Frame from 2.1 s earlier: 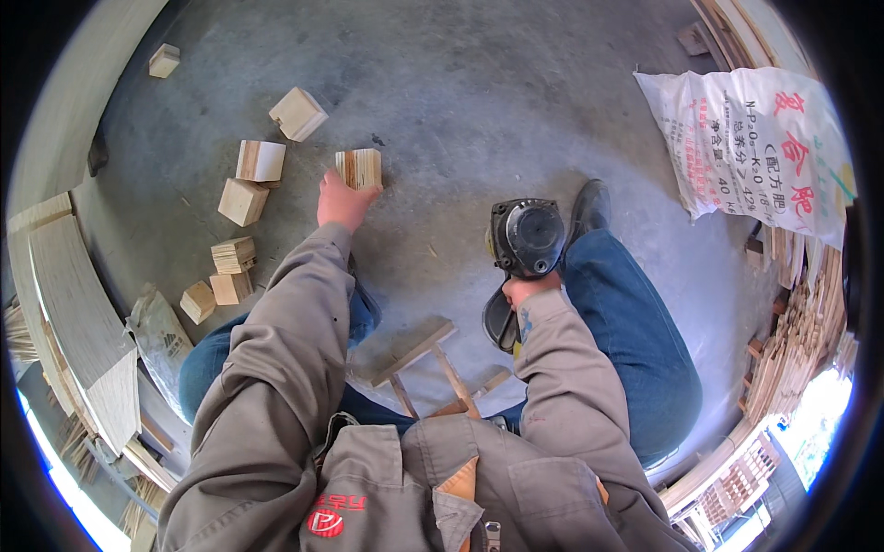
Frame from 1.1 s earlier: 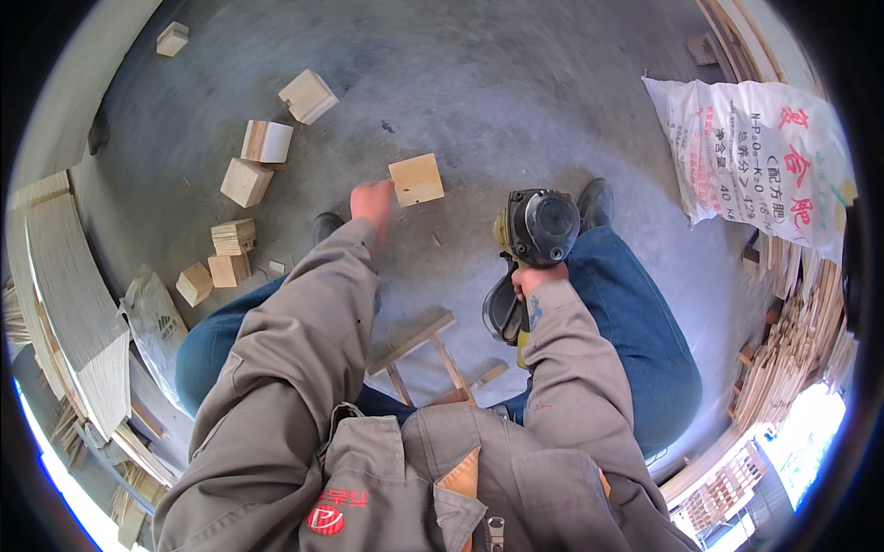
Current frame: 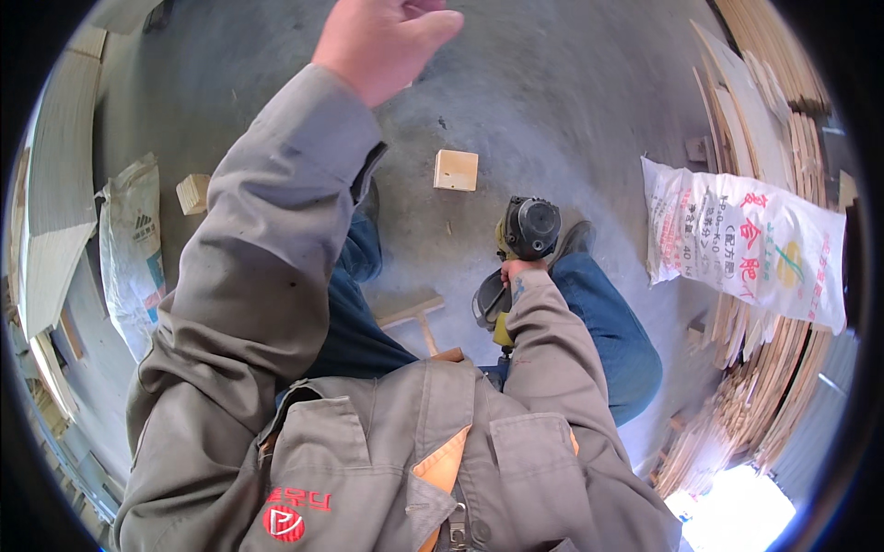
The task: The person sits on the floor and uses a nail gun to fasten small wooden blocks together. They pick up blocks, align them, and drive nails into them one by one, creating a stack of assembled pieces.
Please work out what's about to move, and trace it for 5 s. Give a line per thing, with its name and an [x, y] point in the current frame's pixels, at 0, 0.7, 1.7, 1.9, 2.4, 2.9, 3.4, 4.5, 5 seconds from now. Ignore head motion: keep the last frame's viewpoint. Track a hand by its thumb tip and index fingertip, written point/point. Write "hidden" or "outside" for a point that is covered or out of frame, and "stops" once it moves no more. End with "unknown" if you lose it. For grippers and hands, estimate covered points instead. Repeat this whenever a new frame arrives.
yellow and black nail gun: [525, 237] [534, 212] [541, 184] [551, 224] [536, 247] [520, 251] [524, 258] [534, 251] [539, 243]
layered wooden block: [456, 170] [456, 170] [456, 170] [456, 170] [456, 170] [456, 170] [466, 147] [444, 106] [298, 42]
left hand: [456, 19]/[444, 5] outside outside outside [435, 61]/[423, 38] [438, 152]/[441, 110] [443, 163]/[442, 129] [428, 128]/[419, 95] [288, 67]/[266, 30]
right hand: [503, 267]/[505, 271] [513, 244]/[517, 244] [522, 216]/[524, 219] [525, 252]/[530, 248] [511, 275]/[511, 275] [495, 277]/[501, 275] [503, 282]/[507, 281] [509, 279]/[511, 279] [518, 270]/[519, 269]

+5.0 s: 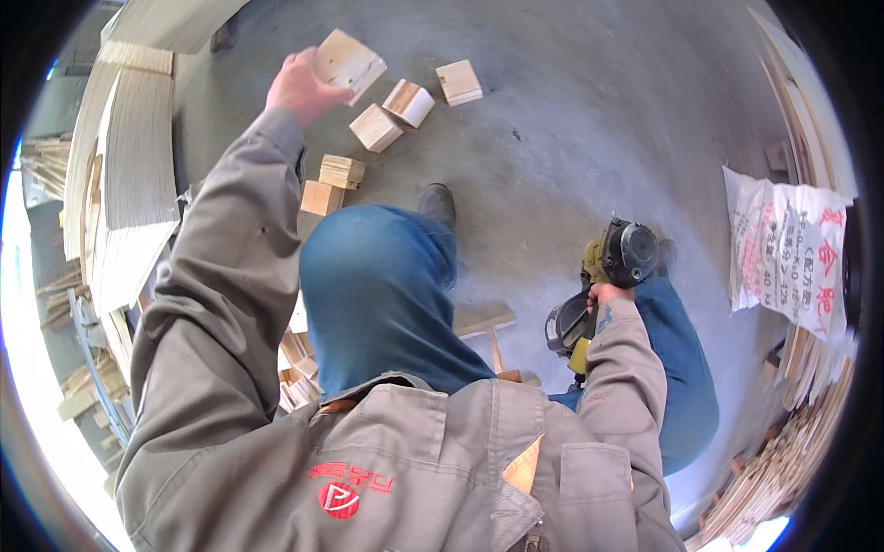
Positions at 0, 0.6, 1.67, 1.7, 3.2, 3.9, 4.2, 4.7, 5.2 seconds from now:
yellow and black nail gun: [616, 262] [620, 266] [620, 273] [620, 273] [614, 279] [613, 284] [612, 277] [604, 260] [597, 244]
layered wooden block: [348, 66] [307, 255] [372, 260] [372, 260] hidden hidden hidden hidden hidden
layered wooden block: [341, 171] [341, 171] [341, 171] [341, 171] [484, 144] [514, 190] [535, 122] stops
left hand: [345, 89]/[318, 55] [318, 277]/[287, 256] [365, 241]/[336, 212] [363, 235]/[332, 206] [470, 173]/[465, 128] [500, 183]/[493, 188] [479, 169]/[479, 178] [432, 66]/[445, 61] [462, 147]/[439, 101]
right hand: [593, 290]/[594, 290] [605, 290]/[604, 291] [600, 305]/[600, 304] [600, 305]/[600, 304] [589, 312]/[590, 314] [589, 312]/[589, 315] [588, 310]/[587, 311] [581, 297]/[583, 300] [574, 281]/[574, 281]

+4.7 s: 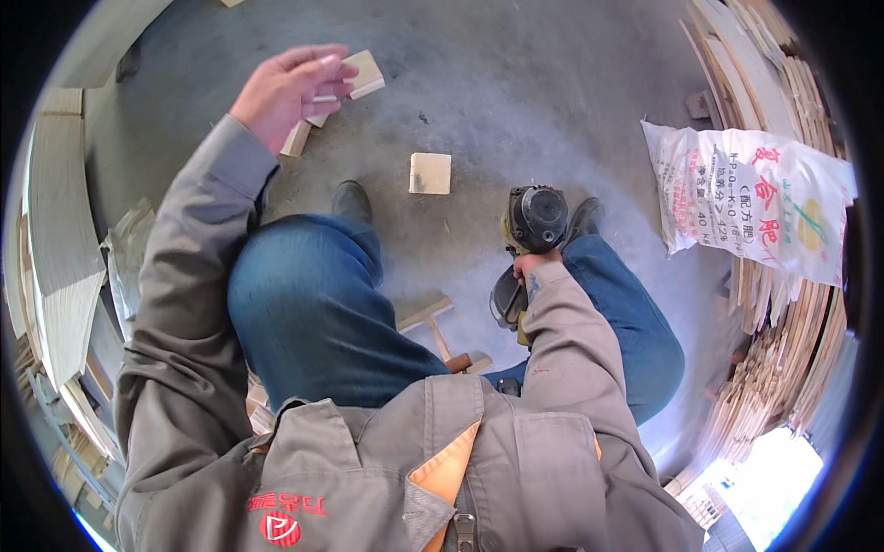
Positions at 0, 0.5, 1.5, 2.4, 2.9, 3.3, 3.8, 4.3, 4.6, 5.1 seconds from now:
yellow and black nail gun: [532, 229] [523, 214] [489, 163] [524, 223] [535, 223] [514, 122] [470, 74] [478, 78] [473, 77] [496, 56]
left hand: [330, 58]/[344, 52] [367, 139]/[340, 94] [318, 99]/[290, 71] [330, 131]/[312, 111] [459, 243]/[473, 207] [461, 229]/[478, 199] [466, 214]/[479, 177] [467, 206]/[480, 170] [467, 208]/[480, 173] [470, 201]/[479, 176]
right hand: [514, 269]/[516, 272] [504, 256]/[505, 255] [480, 209]/[478, 193] [503, 259]/[506, 262] [512, 262]/[513, 259] [502, 168]/[505, 174] [470, 108]/[474, 114] [479, 118]/[482, 122] [476, 111]/[479, 115] [497, 93]/[498, 98]

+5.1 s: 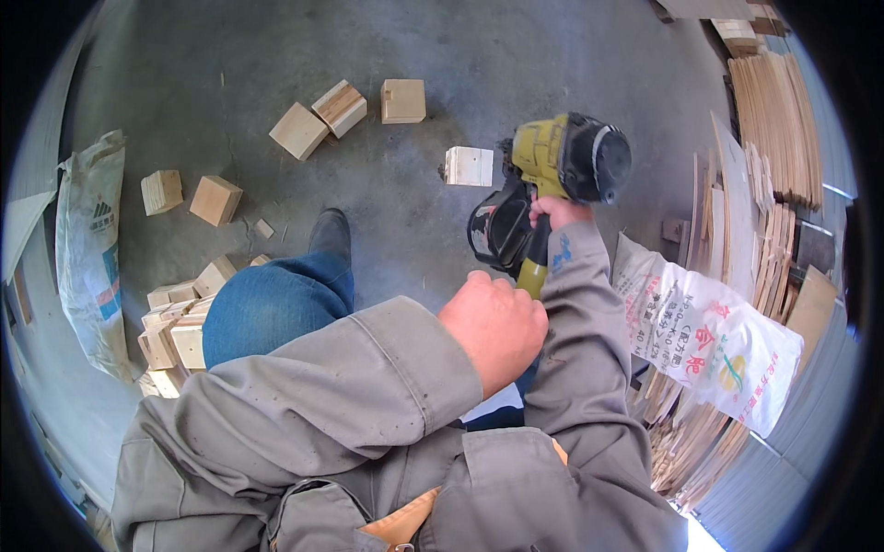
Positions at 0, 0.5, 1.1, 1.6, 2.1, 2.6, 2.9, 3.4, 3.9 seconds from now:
yellow and black nail gun: [552, 166] [532, 282] [498, 291] [492, 297] [501, 309] [489, 294] [482, 279] [478, 269] [463, 253]
layered wooden block: [468, 166] [468, 166] [468, 166] [468, 166] [469, 167] [484, 153] [514, 186] [460, 278] [456, 255]
left hand: [509, 334]/[520, 311] [505, 349]/[517, 326] [448, 313]/[463, 274] [438, 211]/[458, 160] [448, 183]/[459, 139] [455, 171]/[473, 121] [494, 221]/[518, 158] [402, 320]/[453, 204] [423, 285]/[452, 193]
right hand: [536, 200]/[535, 204] [498, 308]/[501, 310] [475, 322]/[475, 323] [473, 318]/[477, 312] [481, 328]/[489, 309] [472, 319]/[475, 310] [465, 303]/[466, 298] [468, 294]/[466, 286] [448, 285]/[452, 277]

